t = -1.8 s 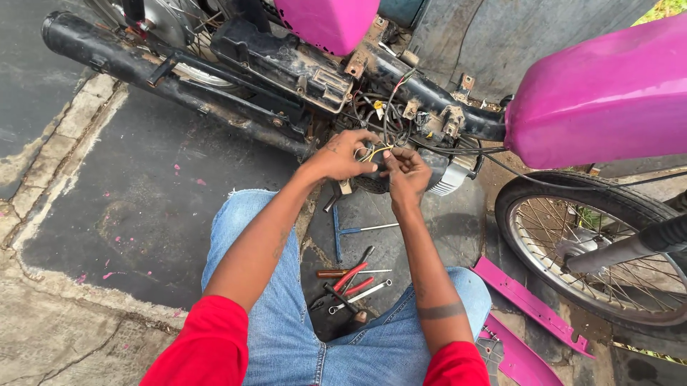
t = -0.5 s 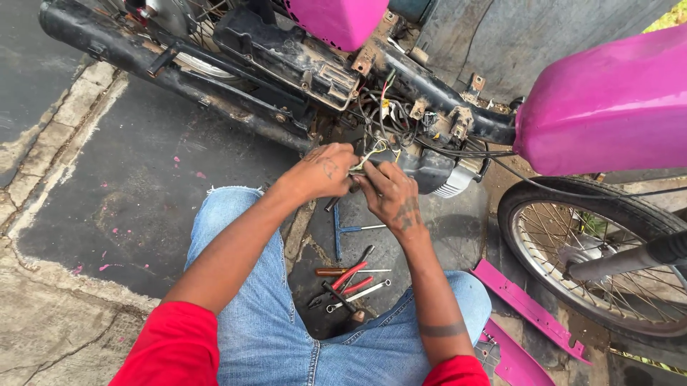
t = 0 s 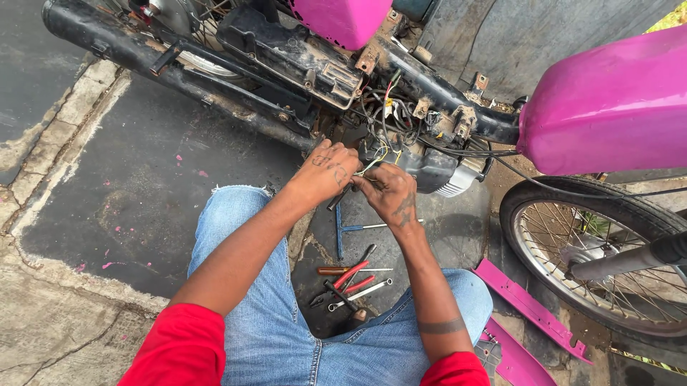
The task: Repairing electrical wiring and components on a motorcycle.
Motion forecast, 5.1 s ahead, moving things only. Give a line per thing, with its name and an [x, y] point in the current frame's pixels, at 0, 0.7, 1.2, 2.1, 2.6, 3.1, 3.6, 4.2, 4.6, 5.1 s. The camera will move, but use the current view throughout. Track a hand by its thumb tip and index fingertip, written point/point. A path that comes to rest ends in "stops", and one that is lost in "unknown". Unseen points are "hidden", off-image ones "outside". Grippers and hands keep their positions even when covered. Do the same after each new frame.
black wiring harness with white connectors: [370, 152] [353, 136] [333, 134] [347, 145] [355, 164] [344, 143] [316, 162] [321, 129] [320, 122] [377, 119]
thin yellow engine wire: [393, 157] [408, 179] [432, 153] [412, 158] stops
left hand: [354, 176]/[353, 171] [324, 159]/[328, 139] [295, 163]/[286, 132] [323, 138]/[307, 128] [356, 164]/[363, 162] [341, 129]/[346, 135] [327, 121]/[329, 130] [306, 133]/[304, 123] [298, 129]/[293, 118] [348, 133]/[351, 125]
right hand: [354, 181]/[367, 176] [382, 181]/[412, 191] [419, 162]/[435, 170] [342, 182]/[352, 163] [344, 199]/[346, 187] [380, 180]/[390, 171] [317, 263]/[324, 245] [384, 146]/[403, 134] [467, 170]/[471, 166] [394, 158]/[400, 154]

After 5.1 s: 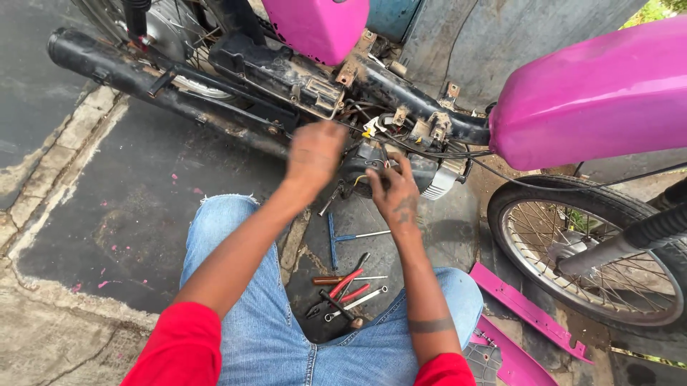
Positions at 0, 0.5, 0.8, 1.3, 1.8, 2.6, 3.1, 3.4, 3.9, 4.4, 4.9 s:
black wiring harness with white connectors: [360, 131] [369, 136] [351, 140] [348, 156] [372, 136] [391, 138] [394, 136] [395, 135] [388, 136] stops
left hand: [333, 145]/[336, 138] [369, 160]/[362, 155] [345, 168]/[344, 160] [347, 185]/[343, 181] [396, 135]/[389, 120] [392, 135]/[384, 129] [397, 134]/[381, 129] [399, 134]/[382, 129] [390, 140]/[375, 134] [390, 134]/[373, 127] [375, 137]/[377, 121]
right hand: [378, 167]/[383, 162] [404, 168]/[402, 163] [408, 166]/[406, 163] [367, 172]/[369, 163] [342, 187]/[355, 168] [414, 143]/[430, 147] [404, 139]/[448, 151] [403, 138]/[443, 153] [406, 143]/[441, 148] stops

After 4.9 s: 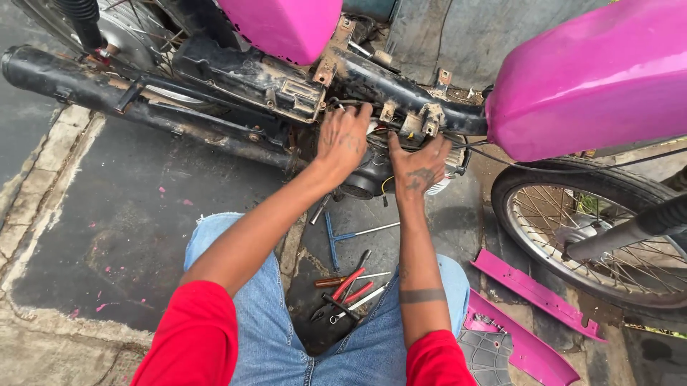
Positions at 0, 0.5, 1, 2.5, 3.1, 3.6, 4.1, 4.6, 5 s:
black wiring harness with white connectors: [376, 131] [379, 135] [368, 145] [363, 183] [323, 152] [174, 166] [280, 198] [350, 185] [366, 166]
left hand: [364, 133]/[365, 115] [387, 132]/[378, 141] [364, 134]/[363, 139] [344, 215]/[342, 207] [328, 134]/[332, 135] outside [91, 218]/[103, 213] [359, 148]/[378, 140] [354, 124]/[368, 121]
right hand: [392, 137]/[441, 136] [398, 138]/[442, 137] [394, 145]/[431, 139] [398, 140]/[397, 148] [305, 175]/[302, 170] [307, 191]/[317, 180] [357, 161]/[351, 154] [335, 195]/[336, 180] [383, 178]/[389, 163]

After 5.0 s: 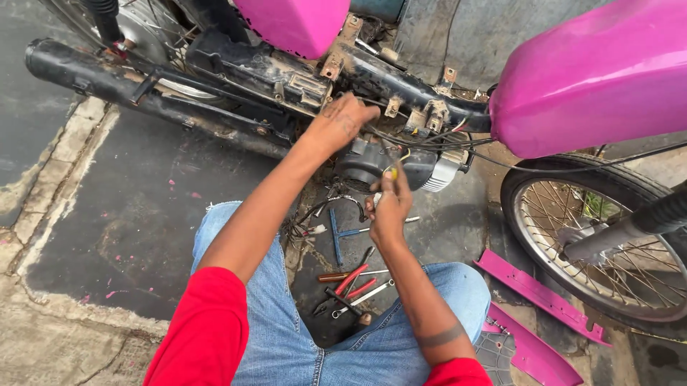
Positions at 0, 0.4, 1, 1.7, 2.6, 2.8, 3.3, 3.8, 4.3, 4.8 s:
black wiring harness with white connectors: [370, 161] [361, 144] [346, 142] [346, 142] [360, 131] [362, 124] [362, 129] [364, 127] [347, 105] [349, 88]
left hand: [359, 119]/[374, 117] [338, 119]/[350, 98] [316, 108]/[309, 100] [319, 123]/[311, 106] [357, 115]/[370, 107] [353, 106]/[363, 96] [360, 94]/[359, 87] [352, 109]/[357, 93] [336, 95]/[337, 90] [340, 101]/[338, 88]
right hand: [388, 172]/[393, 158] [382, 149]/[382, 142] [374, 153]/[387, 134] [369, 143]/[381, 134] [363, 165]/[387, 135] [360, 164]/[387, 141] [356, 168]/[377, 148] [373, 133]/[376, 130] [371, 123]/[388, 112] [384, 107]/[387, 100]

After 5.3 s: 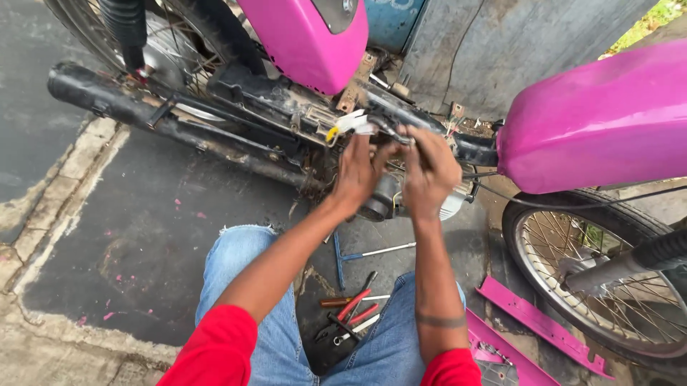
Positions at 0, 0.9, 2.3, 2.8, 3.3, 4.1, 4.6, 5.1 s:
black wiring harness with white connectors: [378, 127] [357, 163] [321, 162] [328, 159] [338, 159] [341, 149] [344, 164] [340, 167]
left hand: [389, 148]/[382, 139] [351, 165]/[346, 156] [383, 147]/[384, 137] [380, 131]/[379, 119] [385, 145]/[374, 123] [382, 140]/[377, 142] [390, 158]/[385, 142] [365, 159]/[375, 146]
right hand: [401, 141]/[408, 124] [383, 134]/[392, 126] [371, 163]/[382, 139] [368, 179]/[375, 162] [365, 179]/[373, 165] [366, 170]/[384, 165] [384, 160]/[391, 158] [379, 157]/[389, 161]

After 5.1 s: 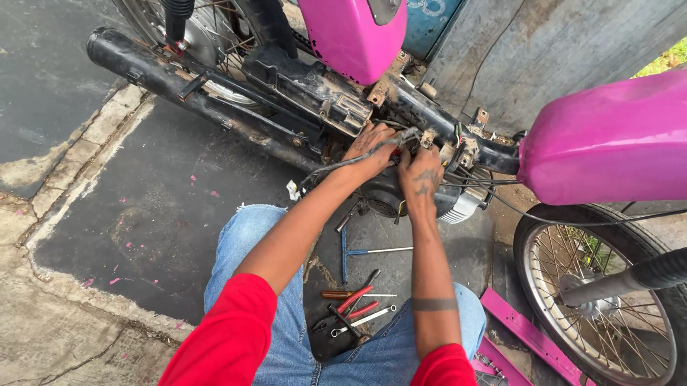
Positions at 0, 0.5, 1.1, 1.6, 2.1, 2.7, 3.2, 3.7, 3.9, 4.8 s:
black wiring harness with white connectors: [365, 155] [363, 155] [361, 128] [320, 171] [317, 192] [319, 192] [360, 189] [353, 180] [369, 197] [352, 224]
left hand: [390, 151]/[401, 138] [393, 138]/[396, 135] [309, 237]/[307, 217] [307, 244]/[307, 226] [340, 184]/[339, 198] [336, 240]/[339, 215] [348, 205]/[381, 163] [355, 191]/[371, 175] [368, 229]/[379, 181] [349, 228]/[379, 190]
right hand: [404, 149]/[413, 154] [410, 143]/[420, 134] [457, 94]/[460, 87] [365, 186]/[376, 190] [321, 224]/[334, 203] [339, 224]/[342, 202] [355, 215]/[362, 197] [385, 207]/[387, 200] [375, 203]/[380, 199] [350, 220]/[355, 212]

